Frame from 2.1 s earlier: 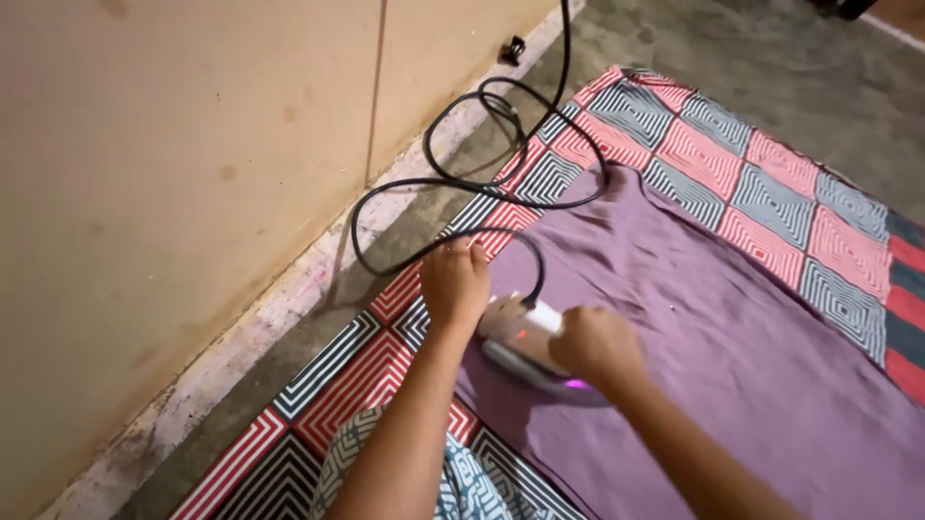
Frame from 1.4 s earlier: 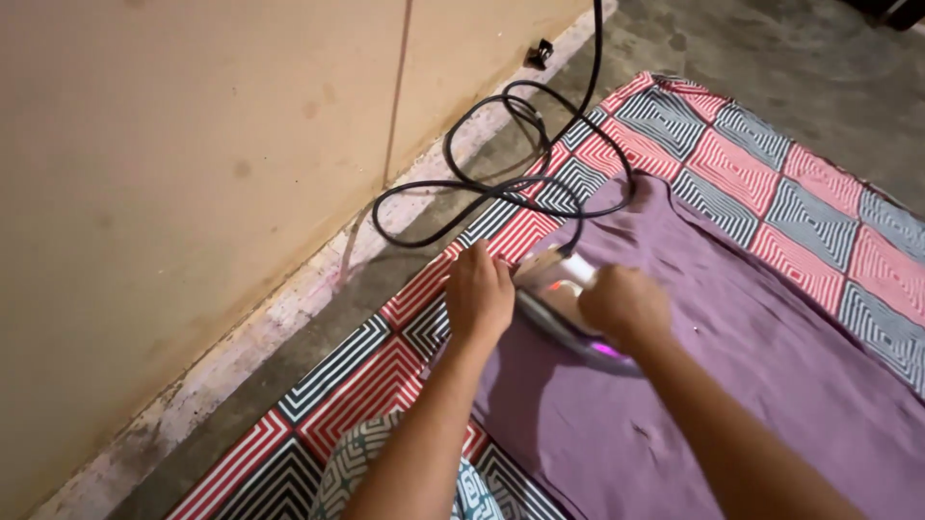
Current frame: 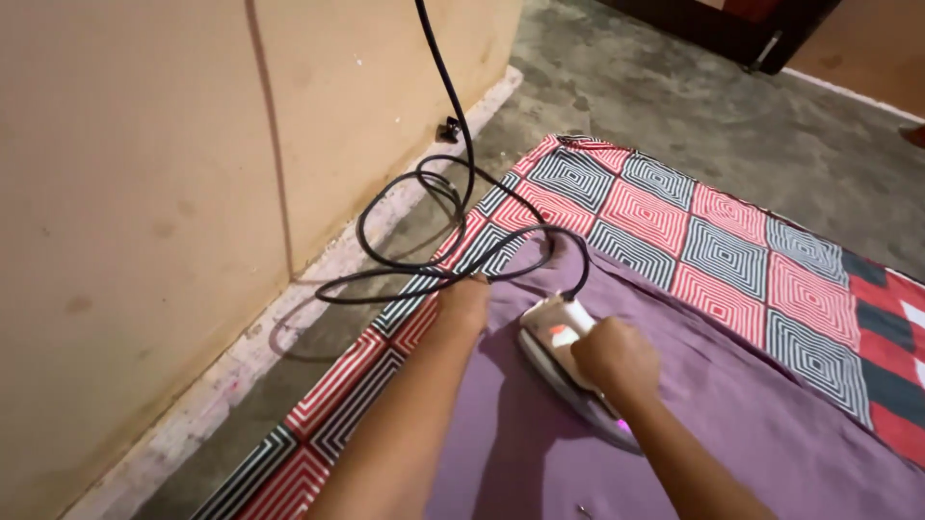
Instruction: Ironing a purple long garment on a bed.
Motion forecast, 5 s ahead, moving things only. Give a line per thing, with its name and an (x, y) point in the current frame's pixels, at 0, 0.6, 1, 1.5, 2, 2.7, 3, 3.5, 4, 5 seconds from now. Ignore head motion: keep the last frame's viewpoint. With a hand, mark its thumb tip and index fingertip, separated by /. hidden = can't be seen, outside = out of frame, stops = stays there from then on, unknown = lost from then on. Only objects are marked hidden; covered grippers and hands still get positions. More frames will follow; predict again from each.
white and purple electric iron: (575, 368) (582, 306) (600, 379) (682, 408) (657, 341) (679, 313) (633, 300) (620, 279) (704, 322) (605, 251)
left hand: (472, 289)/(469, 281) (492, 280)/(487, 277) (509, 298)/(510, 289) (532, 291)/(524, 285) (552, 292)/(541, 262) (528, 300)/(534, 252) (531, 298)/(526, 232) (532, 265)/(536, 237) (554, 247)/(548, 232) (525, 258)/(524, 207)
right hand: (581, 347)/(602, 348) (599, 289)/(610, 288) (620, 362)/(630, 362) (703, 391)/(710, 391) (679, 326)/(688, 331) (699, 301)/(702, 301) (656, 289)/(657, 290) (638, 270)/(639, 269) (728, 317)/(732, 314) (621, 241)/(625, 240)

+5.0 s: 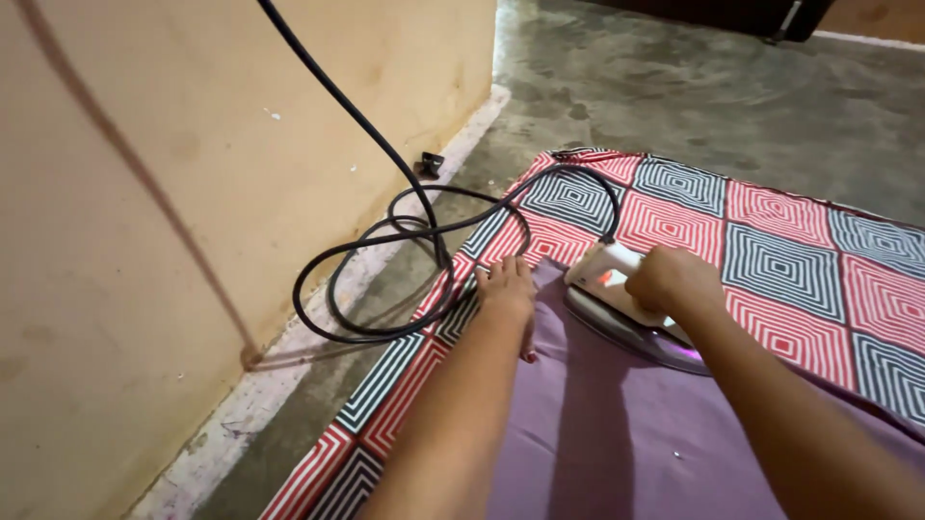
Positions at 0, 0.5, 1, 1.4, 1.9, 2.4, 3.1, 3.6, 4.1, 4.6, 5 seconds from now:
white and purple electric iron: (627, 306) (586, 317) (528, 390) (474, 472) outside outside outside outside outside outside outside
left hand: (525, 321)/(515, 255) (513, 355)/(491, 285) (420, 374)/(414, 345) (388, 399)/(375, 378) (383, 392)/(381, 398) (335, 431)/(334, 440) outside outside outside outside outside
right hand: (647, 292)/(653, 288) (594, 289)/(605, 287) (541, 365)/(555, 357) (486, 445)/(503, 432) outside outside outside outside outside outside outside

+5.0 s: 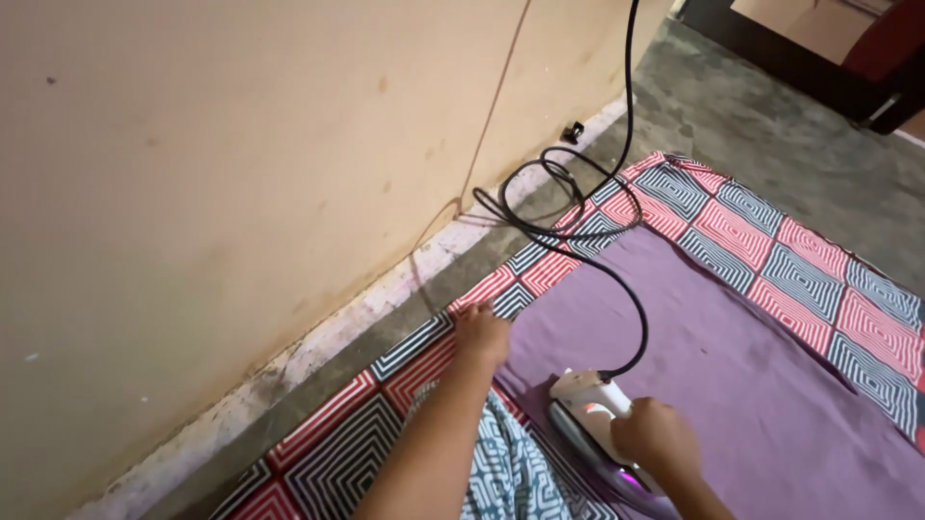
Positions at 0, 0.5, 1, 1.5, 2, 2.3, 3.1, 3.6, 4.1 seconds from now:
white and purple electric iron: (598, 430) (570, 396) (532, 367) (548, 386) (579, 368) (576, 294) (455, 257) (440, 259) (455, 272)
black power cord: (558, 214) (558, 214) (558, 214) (558, 214) (558, 214) (560, 194) (573, 183) (577, 184) (597, 193)
left hand: (501, 331)/(501, 326) (527, 320)/(519, 290) (502, 298)/(507, 295) (516, 287)/(511, 291) (604, 254)/(588, 266) (590, 206)/(580, 217) (602, 229)/(607, 222) (578, 289)/(584, 287) (563, 284)/(570, 262)
right hand: (622, 421)/(631, 420) (596, 389)/(603, 393) (559, 358)/(563, 361) (568, 380)/(571, 381) (596, 369)/(584, 353) (595, 323)/(582, 297) (478, 294)/(471, 275) (458, 293)/(444, 269) (566, 336)/(562, 307)

